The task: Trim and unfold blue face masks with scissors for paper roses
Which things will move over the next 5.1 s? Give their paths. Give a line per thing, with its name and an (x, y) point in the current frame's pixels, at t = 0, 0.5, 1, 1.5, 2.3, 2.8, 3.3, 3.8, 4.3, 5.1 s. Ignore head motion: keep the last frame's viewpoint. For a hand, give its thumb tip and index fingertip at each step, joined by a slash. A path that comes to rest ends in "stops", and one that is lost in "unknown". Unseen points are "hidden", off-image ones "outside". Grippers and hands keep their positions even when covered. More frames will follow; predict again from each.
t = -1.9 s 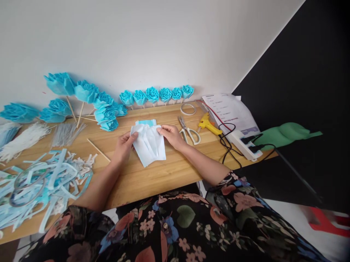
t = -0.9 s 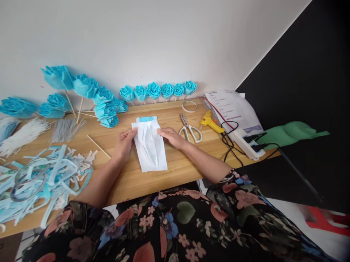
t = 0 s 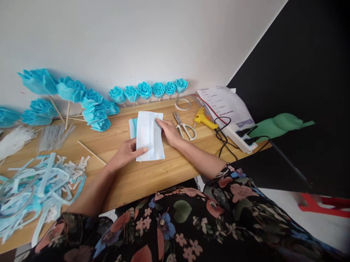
blue and white face mask: (150, 136) (145, 130) (147, 126) (147, 124) (149, 124) (148, 122) (145, 134) (146, 141) (144, 144) (144, 145)
left hand: (148, 148)/(147, 146) (127, 130)/(129, 132) (141, 141)/(135, 127) (139, 138)/(134, 128) (141, 140)/(137, 150) (140, 138)/(136, 146) (135, 136)/(141, 136) (137, 135)/(134, 145) (138, 136)/(138, 138) (136, 135)/(137, 134)
right hand: (156, 119)/(160, 129) (158, 116)/(155, 120) (160, 114)/(157, 116) (160, 115)/(155, 116) (160, 114)/(158, 113) (152, 125)/(151, 123) (148, 135)/(146, 133) (148, 133)/(149, 135) (148, 132)/(146, 131) (150, 129)/(152, 131)

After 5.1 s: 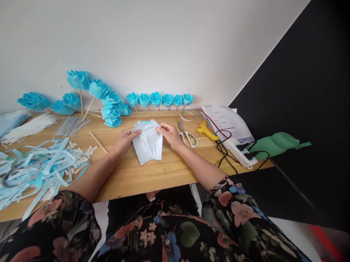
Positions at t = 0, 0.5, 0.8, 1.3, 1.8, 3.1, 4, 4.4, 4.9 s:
blue and white face mask: (148, 143) (150, 142) (151, 144) (148, 143) (145, 132) (149, 131) (151, 131) (143, 122) (143, 119)
left hand: (142, 131)/(143, 133) (144, 132)/(142, 140) (146, 134)/(144, 141) (142, 130)/(144, 134) (144, 133)/(144, 131) (146, 133)/(147, 135) (141, 128)/(141, 134) (135, 123)/(140, 128) (145, 132)/(140, 139)
right hand: (156, 128)/(157, 131) (155, 130)/(156, 134) (152, 133)/(150, 135) (153, 135)/(153, 137) (155, 128)/(152, 132) (151, 134)/(150, 134) (152, 133)/(151, 133) (151, 134)/(154, 137) (151, 133)/(153, 135)

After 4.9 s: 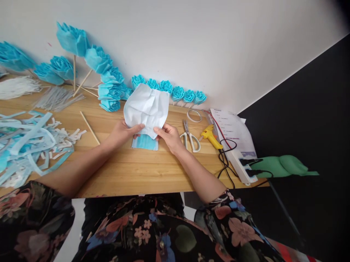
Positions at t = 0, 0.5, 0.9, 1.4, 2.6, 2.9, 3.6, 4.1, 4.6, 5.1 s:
blue and white face mask: (147, 110) (152, 115) (152, 113) (157, 116) (156, 121) (148, 119) (148, 113) (135, 116) (145, 141) (150, 122)
left hand: (146, 126)/(138, 132) (149, 130)/(141, 136) (146, 124)/(142, 130) (149, 128)/(146, 132) (142, 121)/(139, 123) (134, 110)/(130, 118) (123, 102)/(134, 106) (140, 117)/(140, 112) (151, 137)/(151, 138) (139, 117)/(139, 115)
right hand: (153, 128)/(155, 131) (153, 130)/(152, 130) (154, 128)/(154, 132) (156, 127)/(154, 125) (175, 114)/(172, 110) (171, 116)/(169, 121) (173, 116)/(173, 124) (161, 123)/(154, 125) (163, 122)/(160, 127) (169, 118)/(168, 118)

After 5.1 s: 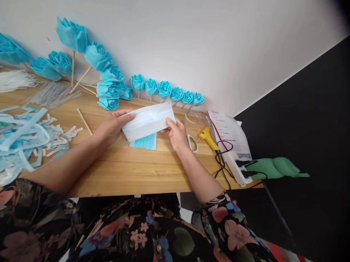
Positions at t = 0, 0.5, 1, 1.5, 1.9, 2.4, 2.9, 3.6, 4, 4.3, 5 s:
blue and white face mask: (148, 121) (150, 123) (152, 123) (149, 124) (149, 129) (148, 132) (136, 102) (137, 115) (137, 118) (139, 121) (151, 119)
blue and white face mask: (144, 142) (144, 142) (144, 142) (144, 142) (144, 142) (144, 142) (144, 142) (152, 132) stops
left hand: (138, 115)/(137, 114) (127, 104)/(132, 116) (137, 115)/(137, 117) (138, 114)/(135, 118) (140, 118)/(137, 121) (141, 120)/(141, 123) (119, 102)/(124, 98) (126, 114)/(125, 105) (129, 114)/(128, 105) (134, 122)/(138, 115) (145, 124)/(151, 115)
right hand: (168, 117)/(167, 117) (171, 116)/(168, 118) (171, 115)/(169, 118) (168, 116)/(165, 119) (164, 118)/(163, 122) (166, 118)/(164, 121) (155, 126)/(152, 122) (152, 135)/(153, 127) (149, 138)/(151, 134) (152, 130)/(153, 112) (156, 123)/(157, 125)

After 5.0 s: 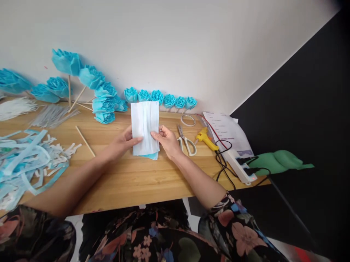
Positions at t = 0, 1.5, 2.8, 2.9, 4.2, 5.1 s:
blue and white face mask: (145, 128) (125, 153) (125, 153) (125, 153) hidden hidden
blue and white face mask: (150, 156) (155, 139) (142, 143) (142, 144) (129, 142) hidden
blue and white face mask: hidden hidden (161, 139) (161, 139) (164, 136) (146, 159)
left hand: (140, 133)/(146, 124) (145, 139)/(148, 137) (142, 136)/(143, 129) (141, 136)/(142, 127) (136, 135)/(136, 126) (136, 131)/(132, 126)
right hand: (151, 131)/(153, 133) (165, 126)/(163, 124) (152, 133)/(150, 131) (147, 140)/(153, 142) (165, 125)/(163, 128) (152, 132)/(150, 136)

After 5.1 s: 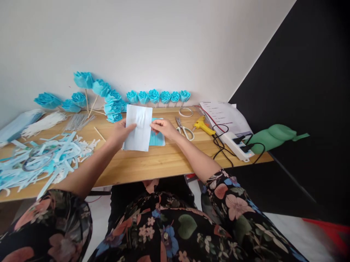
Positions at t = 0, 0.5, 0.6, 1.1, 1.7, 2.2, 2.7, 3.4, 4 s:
blue and white face mask: (138, 128) (133, 137) (129, 131) (129, 131) (129, 131) (129, 131) hidden hidden hidden
blue and white face mask: (157, 135) (157, 135) (156, 131) (156, 119) (145, 114) (130, 122) (132, 133) (122, 131) (122, 131)
blue and white face mask: hidden hidden hidden hidden (161, 138) (161, 138) (156, 125) (143, 121) (139, 109)
left hand: (137, 123)/(135, 120) (128, 125)/(124, 114) (129, 125)/(128, 115) (159, 128)/(159, 118) (146, 117)/(146, 111) (130, 124)/(129, 116) (137, 138)/(140, 132) (146, 123)/(146, 121) (134, 113)/(131, 101)
right hand: (150, 122)/(151, 127) (158, 127)/(163, 128) (160, 127)/(163, 128) (159, 116)/(159, 123) (156, 115)/(156, 122) (160, 118)/(161, 123) (161, 121)/(163, 123) (158, 112)/(156, 115) (153, 114)/(153, 119)

